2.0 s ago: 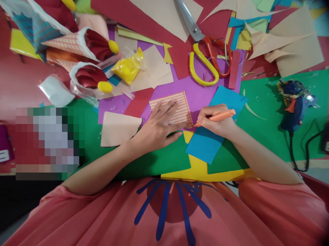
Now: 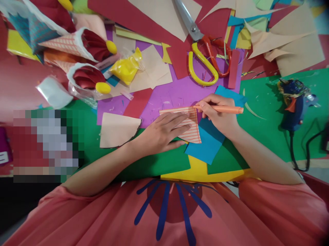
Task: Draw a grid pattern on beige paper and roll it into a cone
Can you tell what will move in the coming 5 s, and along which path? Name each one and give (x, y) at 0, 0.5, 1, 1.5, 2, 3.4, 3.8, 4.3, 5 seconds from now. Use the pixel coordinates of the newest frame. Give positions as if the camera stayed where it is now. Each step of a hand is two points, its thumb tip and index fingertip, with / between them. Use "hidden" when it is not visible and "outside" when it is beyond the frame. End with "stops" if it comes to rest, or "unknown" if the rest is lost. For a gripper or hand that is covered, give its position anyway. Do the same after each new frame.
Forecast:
beige paper with orange grid lines: (184, 123) (184, 123) (184, 122) (182, 117) (182, 118) (180, 115) (181, 115) (179, 112) (179, 112)
left hand: (185, 142)/(190, 127) (184, 141)/(190, 126) (184, 140)/(190, 127) (182, 136)/(189, 121) (183, 136)/(188, 121) (182, 135)/(188, 123) (181, 135)/(190, 122) (182, 134)/(189, 119) (181, 134)/(189, 124)
right hand: (199, 102)/(199, 111) (198, 104)/(202, 114) (200, 105)/(202, 115) (196, 104)/(198, 112) (196, 106)/(200, 115) (196, 106)/(200, 114) (197, 108)/(204, 117) (200, 103)/(206, 114) (197, 107)/(204, 117)

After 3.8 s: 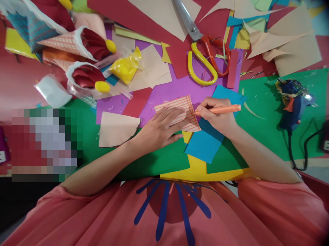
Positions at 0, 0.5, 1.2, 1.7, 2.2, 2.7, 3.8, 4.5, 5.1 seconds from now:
beige paper with orange grid lines: (180, 114) (178, 112) (178, 111) (176, 108) (176, 108) (176, 108) (176, 108) (176, 108) (182, 119)
right hand: (196, 107)/(203, 117) (199, 102)/(205, 113) (196, 106)/(203, 117) (199, 103)/(204, 113) (196, 106)/(201, 114) (199, 106)/(208, 116) (199, 109)/(208, 118) (202, 109)/(206, 119) (202, 100)/(201, 110)

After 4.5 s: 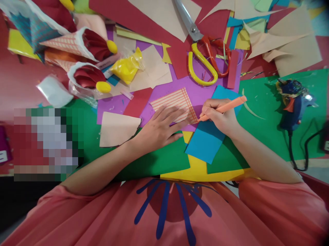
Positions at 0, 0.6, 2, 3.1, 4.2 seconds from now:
beige paper with orange grid lines: (176, 108) (183, 119) (186, 124) (185, 118) (185, 118)
left hand: (182, 134)/(190, 121) (180, 132)/(188, 124) (183, 139)/(191, 129) (182, 136)/(189, 122) (182, 136)/(189, 123)
right hand: (203, 109)/(206, 119) (203, 100)/(202, 110) (199, 103)/(201, 113) (196, 103)/(200, 112) (197, 106)/(202, 116)

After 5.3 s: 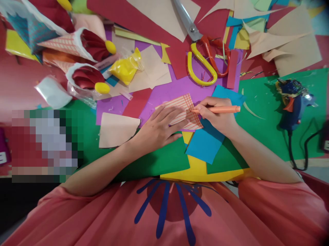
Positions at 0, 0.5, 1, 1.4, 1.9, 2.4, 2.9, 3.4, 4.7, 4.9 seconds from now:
beige paper with orange grid lines: (181, 113) (182, 113) (181, 112) (180, 111) (180, 111) (180, 111) (180, 111) (181, 111) (184, 120) (184, 121)
right hand: (195, 106)/(198, 115) (197, 107)/(201, 116) (202, 105)/(199, 112) (194, 108)/(200, 117) (194, 112)/(203, 120) (194, 113)/(204, 120) (194, 115)/(205, 122) (196, 118)/(208, 124) (196, 101)/(201, 107) (195, 102)/(200, 107)

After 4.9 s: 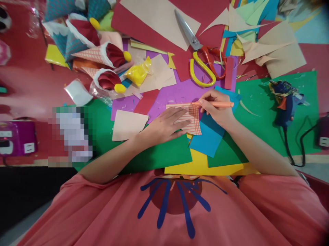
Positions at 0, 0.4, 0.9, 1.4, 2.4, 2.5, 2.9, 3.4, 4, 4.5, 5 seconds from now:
beige paper with orange grid lines: (187, 118) (187, 117) (187, 118) (185, 113) (185, 113) (185, 113) (185, 113) (184, 109) (183, 109) (183, 109) (182, 106)
left hand: (183, 132)/(191, 121) (183, 131)/(190, 121) (183, 131)/(191, 121) (183, 130)/(190, 117) (183, 129)/(190, 117) (183, 129)/(190, 117) (182, 130)/(190, 116) (183, 127)/(189, 114) (184, 131)/(191, 119) (184, 131)/(191, 119) (184, 129)/(190, 116)
right hand: (197, 99)/(201, 104) (197, 101)/(201, 107) (197, 100)/(201, 106) (200, 99)/(203, 106) (197, 102)/(200, 107) (197, 102)/(200, 108) (197, 103)/(201, 109) (200, 101)/(202, 107) (196, 105)/(200, 111) (196, 105)/(201, 113) (199, 102)/(200, 108)

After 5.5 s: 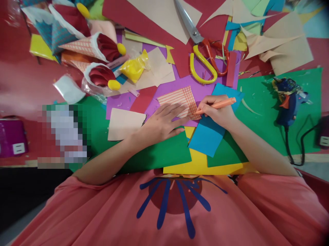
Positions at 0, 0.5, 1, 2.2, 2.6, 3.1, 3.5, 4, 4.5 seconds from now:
beige paper with orange grid lines: (181, 105) (181, 104) (181, 104) (191, 119) (190, 120) (191, 120) (190, 119) (191, 116) (188, 111)
right hand: (198, 106)/(200, 114) (201, 107)/(202, 116) (201, 107)/(202, 116) (198, 100)/(199, 106) (197, 100)/(198, 107) (197, 100)/(199, 107) (198, 101)/(199, 108) (201, 101)/(203, 110) (194, 102)/(194, 106)

